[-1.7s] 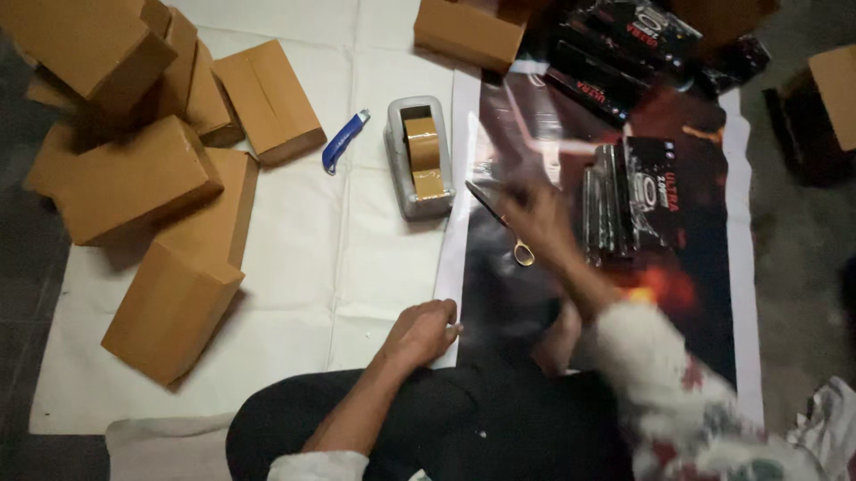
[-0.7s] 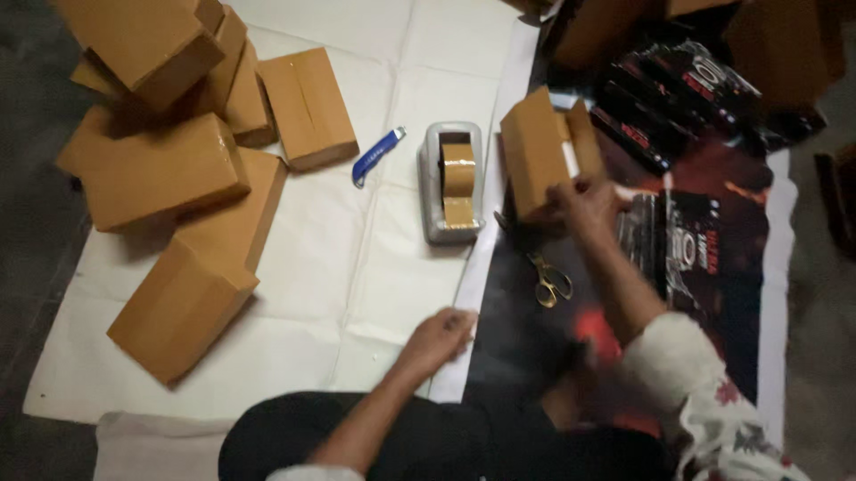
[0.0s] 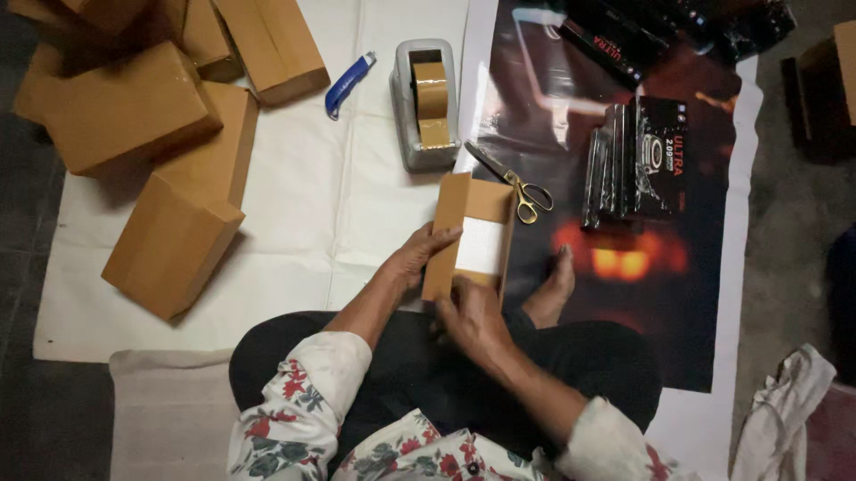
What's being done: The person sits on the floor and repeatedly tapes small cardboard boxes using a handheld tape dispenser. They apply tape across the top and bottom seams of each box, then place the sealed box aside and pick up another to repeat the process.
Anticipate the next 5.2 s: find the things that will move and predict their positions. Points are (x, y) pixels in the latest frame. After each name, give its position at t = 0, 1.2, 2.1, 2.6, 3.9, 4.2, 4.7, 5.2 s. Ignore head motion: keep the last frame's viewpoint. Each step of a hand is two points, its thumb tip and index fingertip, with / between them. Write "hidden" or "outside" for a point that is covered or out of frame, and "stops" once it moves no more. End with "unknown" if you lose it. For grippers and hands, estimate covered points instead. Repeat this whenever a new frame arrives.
small brown cardboard box: (469, 240) (444, 243) (443, 243) (438, 244) (426, 238) (424, 236) (425, 235) (422, 228)
left hand: (458, 230)/(462, 223) (450, 218)/(439, 213) (449, 226)/(426, 214) (444, 225)/(436, 219) (451, 220)/(430, 189) (445, 213)/(415, 185) (444, 211)/(418, 189) (437, 202)/(413, 183)
right hand: (433, 302)/(438, 295) (461, 224)/(470, 216) (465, 217)/(456, 213) (459, 221)/(456, 218) (435, 143)/(441, 147) (436, 144)/(441, 146) (437, 146)/(443, 149) (440, 138)/(446, 141)

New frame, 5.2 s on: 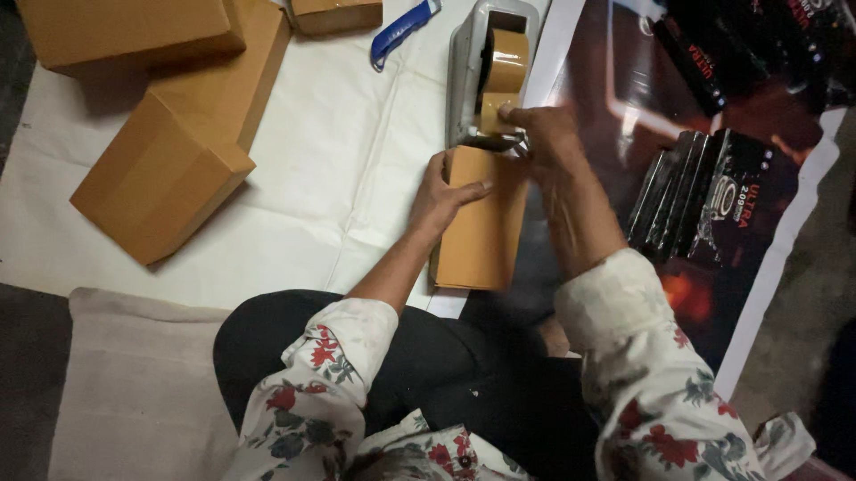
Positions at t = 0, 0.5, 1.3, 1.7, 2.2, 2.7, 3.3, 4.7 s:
small brown cardboard box: (480, 219) (479, 224) (479, 242) (480, 241) (481, 239) (481, 241) (485, 240) (484, 215)
grey tape dispenser with brown tape: (492, 73) (492, 73) (492, 73) (492, 73) (492, 73) (492, 73) (492, 73) (538, 19)
left hand: (489, 185)/(460, 154) (486, 189)/(463, 158) (483, 206)/(462, 188) (483, 209)/(465, 188) (485, 208)/(464, 187) (485, 209)/(462, 187) (484, 209)/(463, 183) (425, 48)/(501, 93)
right hand: (505, 109)/(509, 114) (514, 162)/(517, 171) (502, 185)/(521, 182) (505, 186)/(527, 182) (504, 186)/(527, 183) (502, 181)/(530, 184) (492, 188)/(535, 173) (496, 164)/(491, 154)

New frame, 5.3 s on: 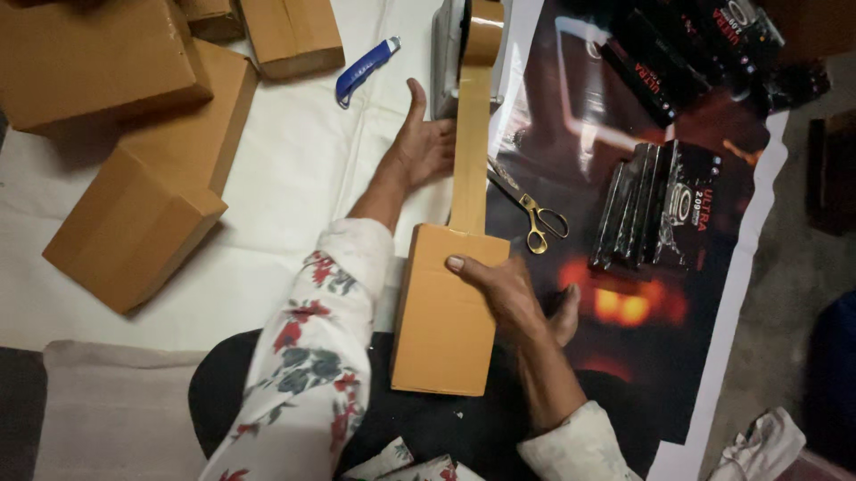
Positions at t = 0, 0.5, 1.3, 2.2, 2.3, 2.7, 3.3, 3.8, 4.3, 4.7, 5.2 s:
small brown cardboard box: (449, 310) (445, 274) (433, 253) (462, 226) (466, 224) (449, 236) (450, 248) (441, 238) (441, 246) (435, 248) (440, 265)
grey tape dispenser with brown tape: (469, 53) (463, 78) (463, 78) (463, 78) (463, 78) (463, 78) (457, 83) (464, 88) (464, 88) (464, 88) (443, 101)
left hand: (406, 83)/(478, 127) (456, 261)/(434, 204) (456, 241)/(422, 210) (469, 243)/(448, 199) (433, 217)/(449, 195) (381, 164)/(434, 205) (439, 166)/(452, 160) (416, 199)/(372, 194) (430, 215)/(422, 197) (423, 202)/(416, 189) (430, 217)/(425, 194)
right hand: (455, 262)/(451, 249) (446, 257)/(477, 229) (446, 187)/(448, 213) (491, 206)/(453, 219) (488, 207)/(453, 219) (488, 210)/(463, 215) (494, 218)/(464, 223) (476, 232)/(468, 215) (466, 219)/(470, 193) (464, 228)/(467, 199) (450, 154)/(470, 117)

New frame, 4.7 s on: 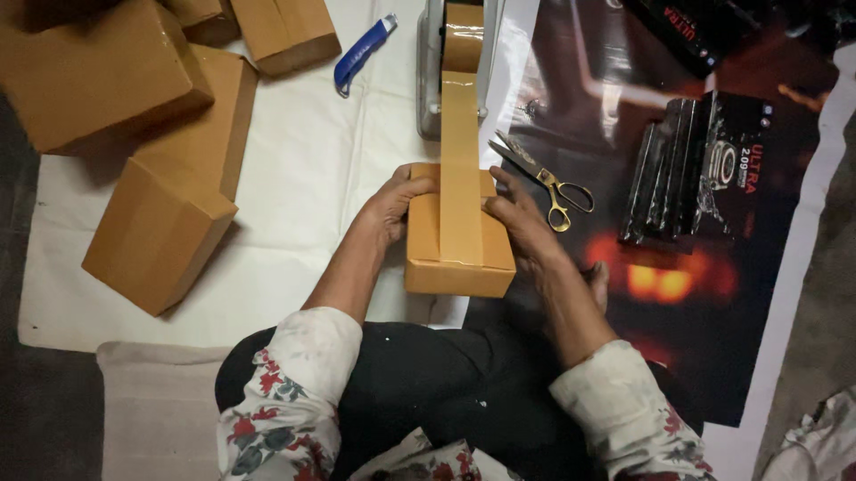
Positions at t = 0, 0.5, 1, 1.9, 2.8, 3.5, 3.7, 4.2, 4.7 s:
small brown cardboard box: (459, 231) (466, 249) (466, 231) (464, 236) (464, 232) (461, 231) (461, 230) (461, 230) (458, 220)
grey tape dispenser with brown tape: (456, 64) (451, 73) (440, 99) stops
left hand: (443, 183)/(436, 170) (451, 199)/(445, 174) (443, 196)/(429, 160) (427, 160)/(434, 165) (420, 162)/(435, 164) (416, 158)/(434, 161) (416, 157)/(434, 161) (426, 160)/(435, 158) (441, 166)/(430, 151)
right hand: (488, 208)/(492, 176) (469, 128)/(489, 85) (501, 167)/(486, 173) (494, 164)/(477, 171) (497, 158)/(478, 163) (495, 155)/(479, 160) (497, 155)/(479, 159) (501, 155)/(482, 155) (466, 280)/(510, 160)

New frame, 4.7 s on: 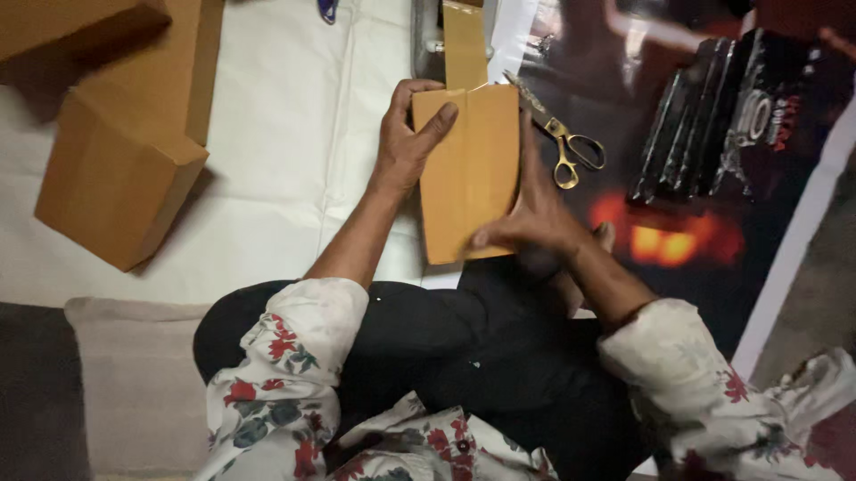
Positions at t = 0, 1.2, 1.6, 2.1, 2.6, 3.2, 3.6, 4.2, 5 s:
small brown cardboard box: (468, 174) (474, 183) (469, 177) (472, 179) (470, 177) (475, 185) (478, 192) (480, 193) (470, 183)
left hand: (454, 110)/(440, 94) (445, 102)/(444, 103) (439, 97)/(443, 96) (439, 98)/(444, 100) (443, 100)/(444, 105) (447, 97)/(447, 110) (449, 104)/(449, 112) (452, 106)/(450, 115) (450, 104)/(452, 101)
right hand: (474, 239)/(530, 107) (479, 265)/(537, 145) (475, 210)/(527, 145) (480, 103)/(516, 105) (427, 255)/(473, 176) (418, 312)/(460, 221) (415, 211)/(459, 125) (432, 195)/(481, 114) (474, 131)/(477, 116)

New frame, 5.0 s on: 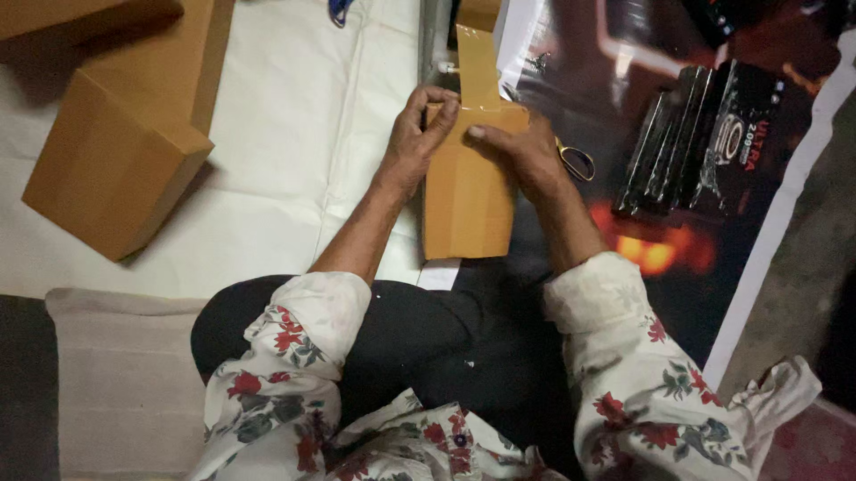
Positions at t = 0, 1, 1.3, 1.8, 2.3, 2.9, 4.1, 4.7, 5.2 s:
small brown cardboard box: (471, 182) (463, 183) (462, 181) (452, 190) (444, 202) (458, 203) (473, 203) (481, 196) (470, 202)
grey tape dispenser with brown tape: (460, 40) (460, 40) (460, 40) (460, 40) (460, 40) (460, 40) (460, 40) outside outside
left hand: (456, 104)/(455, 102) (479, 146)/(446, 114) (478, 144)/(448, 115) (421, 89)/(462, 100) (456, 160)/(440, 119) (466, 195)/(453, 142) (372, 104)/(461, 133) (392, 0)/(482, 91) (473, 201)/(452, 152)
right hand: (479, 131)/(480, 118) (470, 103)/(474, 116) (471, 98)/(475, 114) (482, 164)/(477, 135) (470, 190)/(478, 115) (466, 149)/(470, 155) (485, 217)/(486, 175) (489, 212)/(497, 168) (517, 179)/(496, 153)

